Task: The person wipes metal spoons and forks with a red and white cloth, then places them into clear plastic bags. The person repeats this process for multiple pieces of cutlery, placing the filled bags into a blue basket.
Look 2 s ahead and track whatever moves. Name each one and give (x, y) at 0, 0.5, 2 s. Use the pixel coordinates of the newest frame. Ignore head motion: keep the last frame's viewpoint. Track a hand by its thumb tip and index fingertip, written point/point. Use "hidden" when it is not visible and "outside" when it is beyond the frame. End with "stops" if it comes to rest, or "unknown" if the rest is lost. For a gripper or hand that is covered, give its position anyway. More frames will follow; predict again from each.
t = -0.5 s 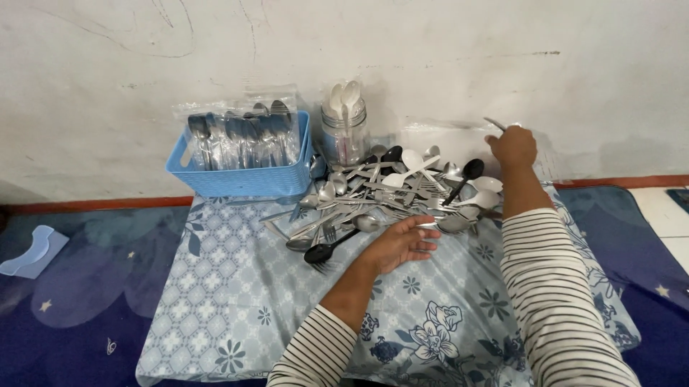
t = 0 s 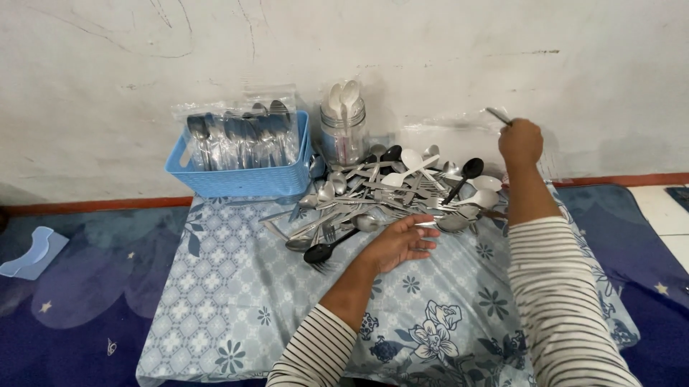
metal spoon: (505, 119) (527, 130) (447, 172)
clear plastic bag: (458, 124) (458, 136) (420, 204)
left hand: (422, 233)/(432, 218) (405, 207)/(421, 206) (416, 218)/(407, 199)
right hand: (507, 129)/(510, 133) (510, 150)/(497, 143) (449, 162)/(451, 148)

